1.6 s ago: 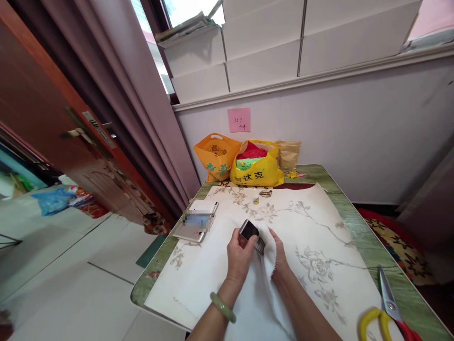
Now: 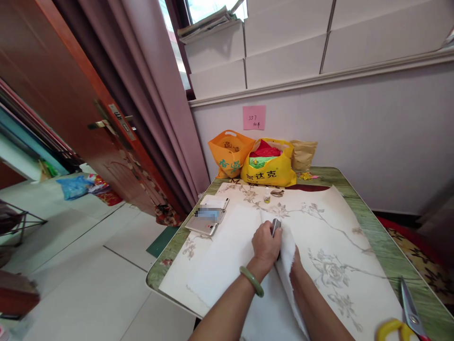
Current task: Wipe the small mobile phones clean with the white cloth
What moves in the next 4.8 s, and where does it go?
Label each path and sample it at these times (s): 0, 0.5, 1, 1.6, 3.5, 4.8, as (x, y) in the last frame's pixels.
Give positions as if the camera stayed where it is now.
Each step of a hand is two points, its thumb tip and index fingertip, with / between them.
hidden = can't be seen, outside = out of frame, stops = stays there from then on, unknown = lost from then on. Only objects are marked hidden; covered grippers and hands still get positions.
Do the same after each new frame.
small silver mobile phone: (275, 227) (281, 217) (266, 238) (276, 238) (258, 244) hidden
white cloth: hidden (244, 261) (251, 282) (263, 272) (253, 290) (252, 285)
left hand: (278, 230)/(276, 234) (281, 220)/(279, 221) (273, 242)/(266, 238) (275, 226)/(272, 236) (244, 245)/(248, 229) (240, 240)/(242, 228)

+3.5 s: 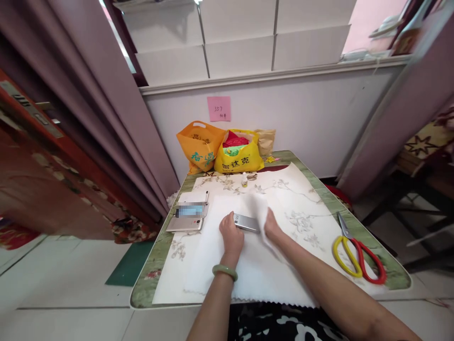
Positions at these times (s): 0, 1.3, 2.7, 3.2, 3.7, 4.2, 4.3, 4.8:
small silver mobile phone: (246, 223) hidden (244, 215) (282, 170) (273, 176) (285, 170) stops
white cloth: (252, 260) (251, 256) (248, 209) stops
right hand: (257, 206)/(251, 204) (236, 215)/(238, 213) (247, 229)/(246, 218) (283, 177)/(283, 178) (277, 182)/(273, 175) (291, 175)/(287, 166) (292, 174)/(294, 163) (294, 173)/(298, 167)

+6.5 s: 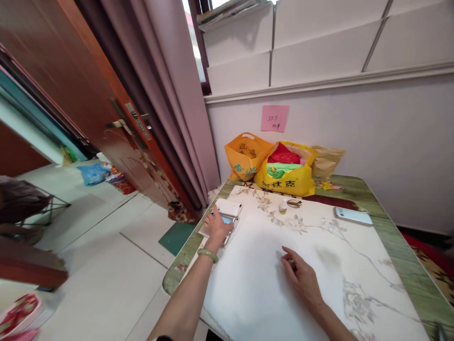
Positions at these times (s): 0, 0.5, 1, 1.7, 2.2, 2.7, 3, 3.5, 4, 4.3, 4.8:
small black phone with blue back: (225, 220) (263, 241) (264, 241) (268, 246) stops
small white and yellow spray bottle: (283, 207) (287, 208) (289, 234) (283, 244) (283, 246) (286, 254) (296, 255) (288, 245) (285, 251) stops
left hand: (231, 224)/(215, 207) (248, 228)/(272, 237) (255, 229)/(270, 228) (260, 235)/(278, 237) (262, 238)/(279, 247) (262, 241)/(276, 245) (263, 240)/(279, 245) (263, 238)/(275, 235) (263, 238)/(277, 251) stops
right hand: (284, 262)/(282, 251) (283, 207)/(287, 199) (290, 241)/(291, 221) (282, 250)/(281, 233) (282, 252)/(279, 235) (289, 245)/(279, 232) (295, 245)/(278, 233) (286, 249)/(282, 233) (283, 251)/(278, 235) stops

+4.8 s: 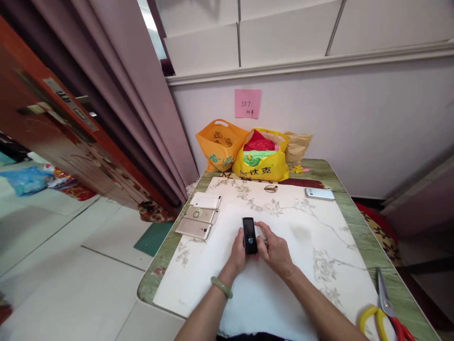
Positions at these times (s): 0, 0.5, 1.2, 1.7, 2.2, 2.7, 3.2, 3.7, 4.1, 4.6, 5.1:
small black phone with blue back: (250, 236) (249, 235) (250, 233) (252, 234) (249, 232) (245, 231) (245, 232) (246, 232) (245, 242) (241, 230) (245, 246)
white cloth: (259, 281) (259, 281) (259, 281) (259, 281) (259, 281) (259, 281) (259, 281) (259, 281) (250, 302) (235, 330) (244, 322)
small white and yellow spray bottle: (262, 238) (261, 233) (262, 242) (263, 243) (263, 243) (273, 202) (264, 192) stops
left hand: (242, 228)/(255, 238) (242, 228)/(256, 231) (245, 229)/(256, 228) (247, 233)/(257, 232) unknown
right hand: (260, 239)/(256, 223) (260, 237)/(258, 219) (259, 227)/(259, 247) (259, 227)/(260, 246) (260, 228)/(260, 247) (269, 207)/(269, 199) (261, 199)/(267, 186) (295, 227)/(304, 220) (296, 229)/(300, 233) (254, 249)/(250, 236) (243, 254)/(246, 229)

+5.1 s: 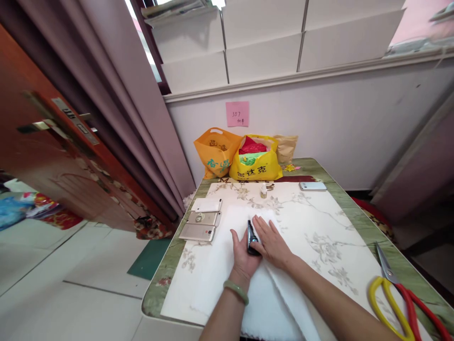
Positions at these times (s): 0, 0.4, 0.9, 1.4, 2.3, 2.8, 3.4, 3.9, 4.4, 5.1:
small black phone with blue back: (252, 239) (251, 250) (250, 224) (257, 244) (253, 248) (250, 250) (250, 223) (248, 225) stops
white cloth: (262, 279) (264, 284) (263, 292) (266, 285) (265, 280) (265, 282) (266, 282) stops
left hand: (237, 228)/(254, 223) (239, 228)/(258, 227) (250, 232)/(258, 230) (254, 231)/(259, 225) unknown
right hand: (251, 247)/(251, 222) (251, 266)/(245, 235) (259, 291)/(248, 250) (259, 227)/(251, 213) (261, 240)/(252, 230) (252, 231)/(243, 220) (259, 239)/(249, 230) (259, 245)/(251, 229) (262, 234)/(260, 218) (257, 241)/(260, 220)

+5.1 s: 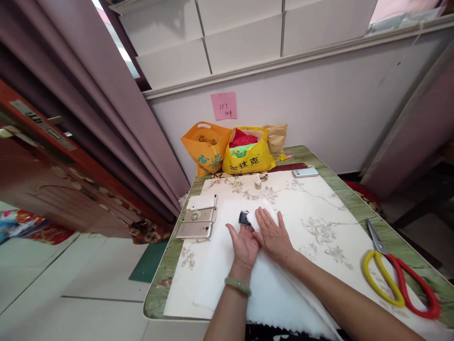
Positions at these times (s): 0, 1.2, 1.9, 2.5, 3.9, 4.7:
small black phone with blue back: (245, 220) (257, 226) (244, 235) (253, 237) (248, 240) (246, 223)
left hand: (229, 223)/(247, 213) (255, 226)/(251, 215) (244, 225)/(251, 217) (248, 221)/(254, 217) (234, 222)/(254, 219) (234, 223)/(255, 219)
right hand: (254, 232)/(255, 211) (287, 207)/(286, 217) (289, 206)/(284, 214) (271, 224)/(262, 215) (259, 272)/(252, 237) (258, 277)/(250, 241)

